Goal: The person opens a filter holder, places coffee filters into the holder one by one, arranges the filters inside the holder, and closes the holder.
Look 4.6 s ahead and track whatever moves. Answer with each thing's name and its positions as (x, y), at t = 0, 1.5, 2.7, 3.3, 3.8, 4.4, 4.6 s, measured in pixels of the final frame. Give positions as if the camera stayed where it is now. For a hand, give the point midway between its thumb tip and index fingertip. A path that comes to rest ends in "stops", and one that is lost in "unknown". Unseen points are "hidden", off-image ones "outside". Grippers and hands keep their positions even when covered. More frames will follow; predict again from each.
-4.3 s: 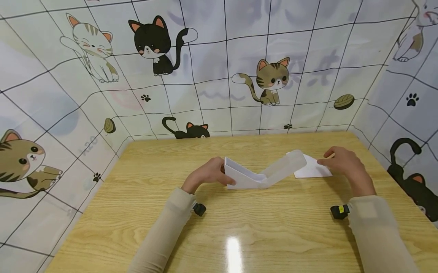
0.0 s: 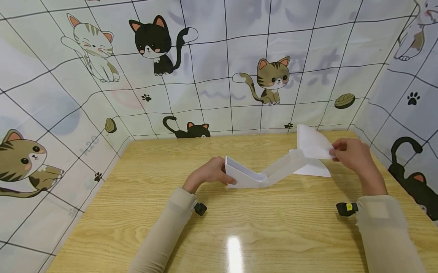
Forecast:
white paper coffee filter: (312, 143) (309, 137) (305, 136) (303, 136) (301, 136) (298, 135) (297, 135)
right hand: (334, 150) (333, 142) (330, 141) (326, 140) (325, 140) stops

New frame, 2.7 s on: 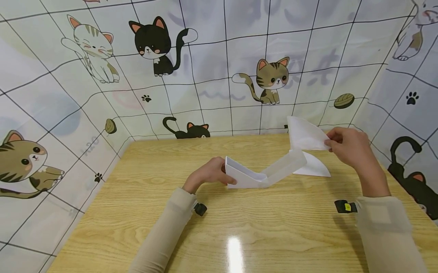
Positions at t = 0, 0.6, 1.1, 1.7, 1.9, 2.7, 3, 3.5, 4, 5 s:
white paper coffee filter: (305, 136) (302, 135) (301, 136) (298, 135) (297, 135) (295, 135) (295, 135) (294, 135) (292, 136) (288, 137)
right hand: (329, 141) (326, 140) (324, 140) (322, 140) (321, 140) (320, 140) (320, 139) (318, 139) (316, 139) (313, 140)

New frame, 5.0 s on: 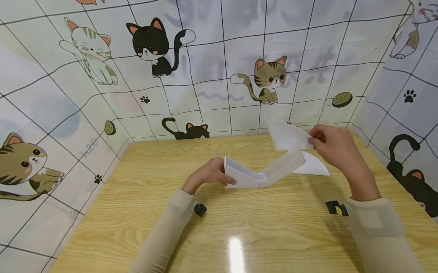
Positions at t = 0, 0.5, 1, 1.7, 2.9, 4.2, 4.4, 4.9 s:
white paper coffee filter: (287, 136) (284, 138) (280, 140) (275, 141) (267, 142) (262, 145) stops
right hand: (311, 139) (309, 140) (306, 141) (302, 140) (293, 143) (286, 146) stops

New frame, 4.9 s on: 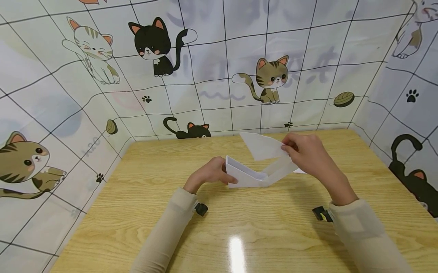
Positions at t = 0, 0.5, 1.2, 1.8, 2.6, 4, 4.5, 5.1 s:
white paper coffee filter: (261, 146) (258, 148) (256, 152) (255, 152) (254, 152) (249, 154) (252, 150) (243, 157)
right hand: (285, 147) (282, 149) (278, 152) (276, 152) (276, 153) (272, 155) (274, 152) (266, 159)

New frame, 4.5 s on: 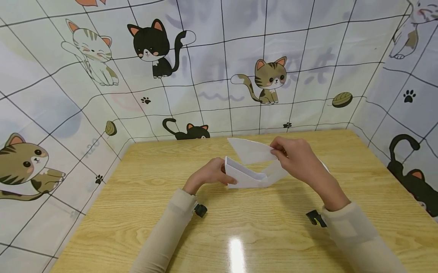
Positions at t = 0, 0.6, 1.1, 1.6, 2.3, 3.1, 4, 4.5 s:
white paper coffee filter: (250, 151) (242, 157) (242, 158) (241, 161) (242, 161) (242, 161) (241, 166) (241, 169)
right hand: (273, 152) (264, 159) (261, 162) (259, 165) (258, 165) (257, 166) (255, 168) (253, 169)

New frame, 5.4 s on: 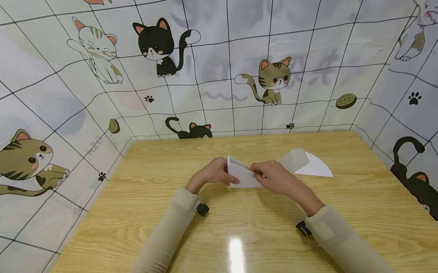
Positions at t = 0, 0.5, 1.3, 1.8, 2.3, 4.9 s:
right hand: (254, 176) (254, 177) (262, 166) (281, 149) (303, 137) (330, 166)

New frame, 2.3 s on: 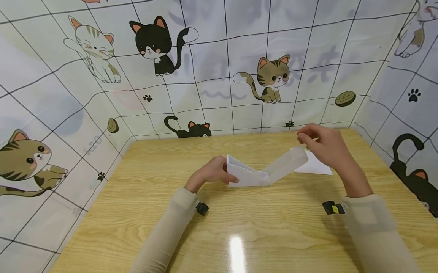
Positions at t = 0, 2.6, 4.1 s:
right hand: (302, 136) (329, 164) (338, 156)

